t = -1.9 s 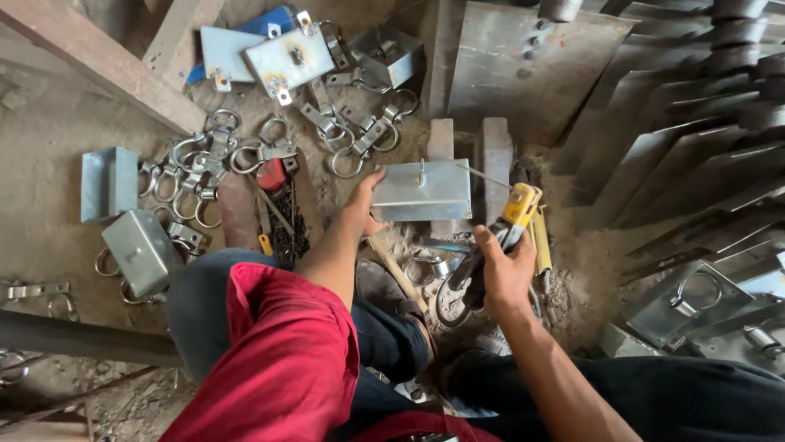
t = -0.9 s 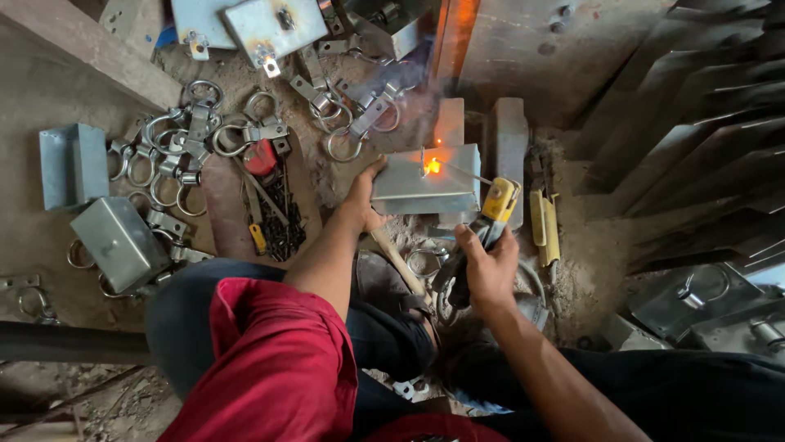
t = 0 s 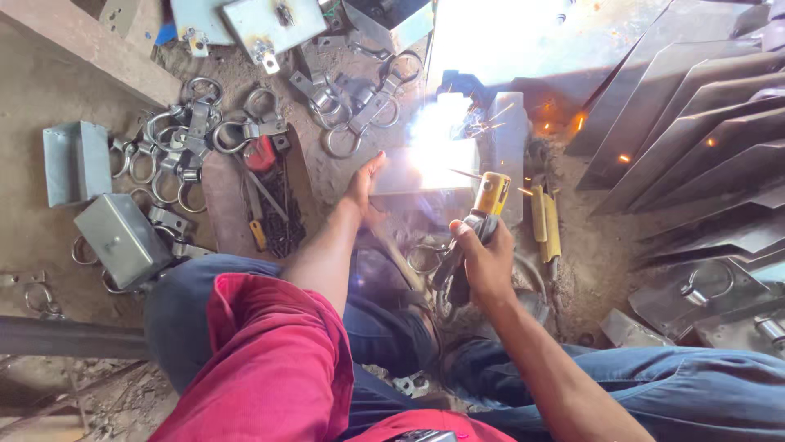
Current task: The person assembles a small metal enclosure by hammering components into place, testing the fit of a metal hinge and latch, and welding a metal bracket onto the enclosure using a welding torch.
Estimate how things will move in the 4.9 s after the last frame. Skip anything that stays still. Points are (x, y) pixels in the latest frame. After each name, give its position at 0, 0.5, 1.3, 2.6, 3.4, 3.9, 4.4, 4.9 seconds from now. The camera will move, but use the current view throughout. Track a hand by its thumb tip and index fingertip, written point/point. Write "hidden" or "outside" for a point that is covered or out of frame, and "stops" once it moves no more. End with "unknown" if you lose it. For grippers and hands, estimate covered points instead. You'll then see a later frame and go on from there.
galvanized metal box with small lug: (423, 169) (424, 177) (425, 175) (426, 175) (426, 178) (441, 169) (454, 166) (454, 163)
yellow and black welding electrode holder: (485, 217) (512, 211) (488, 212) (511, 207) (504, 206) (542, 191) (529, 204) (512, 206)
left hand: (380, 154)/(400, 164) (381, 154)/(395, 165) (382, 154)/(395, 168) (382, 152)/(396, 164) (382, 155)/(396, 167) (400, 148)/(405, 160) (412, 148)/(417, 141) (495, 242)/(488, 239)
right hand: (457, 225)/(465, 224) (480, 211)/(490, 214) (461, 218)/(470, 216) (480, 211)/(489, 212) (473, 210)/(486, 206) (504, 189)/(521, 187) (491, 207)/(516, 203) (480, 212)/(503, 211)

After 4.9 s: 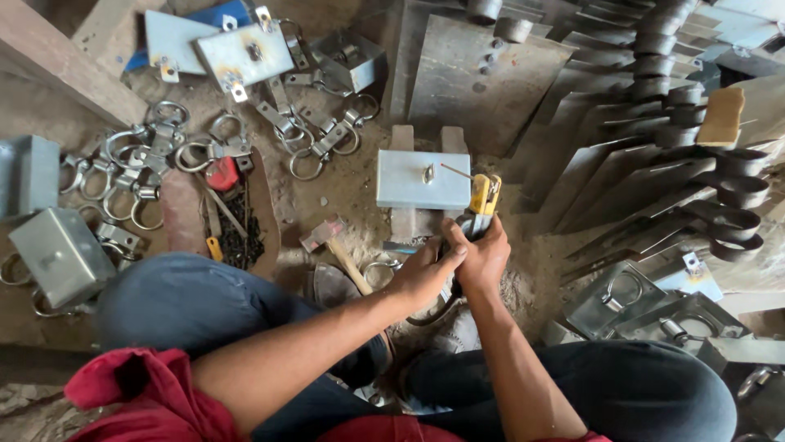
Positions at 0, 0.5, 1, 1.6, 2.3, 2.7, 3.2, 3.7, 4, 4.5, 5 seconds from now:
yellow and black welding electrode holder: (478, 217) (477, 219) (479, 219) (480, 222) (483, 222) (483, 219) (483, 216) (484, 213) (483, 212) (488, 211) (496, 213)
left hand: (465, 249)/(457, 247) (474, 254)/(453, 242) (479, 259)/(460, 238) (478, 263)/(455, 237) (481, 266)/(465, 236) (482, 263)/(462, 240) (486, 258)/(464, 232) (485, 256)/(454, 233) (485, 253)/(452, 232) (484, 253)/(455, 226) (403, 187)/(386, 184)

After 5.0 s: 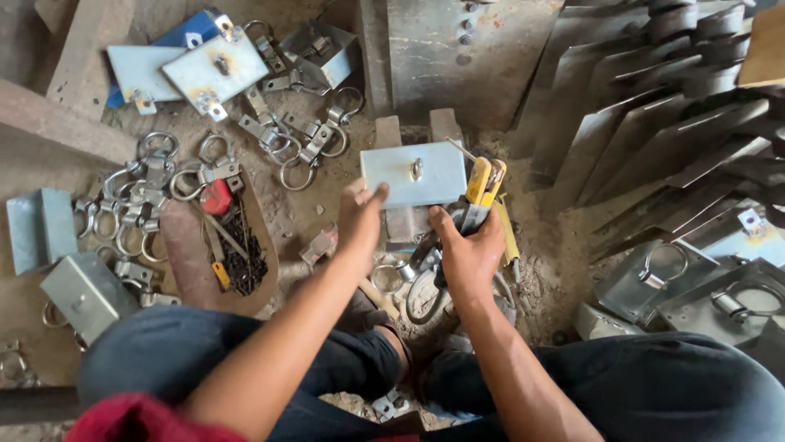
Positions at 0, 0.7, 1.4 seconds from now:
galvanized metal box with small lug: (413, 176) (418, 172) (426, 162)
yellow and black welding electrode holder: (477, 206) (479, 208) (464, 215)
left hand: (383, 186)/(370, 183) (372, 166)/(373, 175) (373, 160)/(382, 177)
right hand: (437, 209)/(459, 207) (438, 213)/(465, 218) (426, 224)/(455, 212)

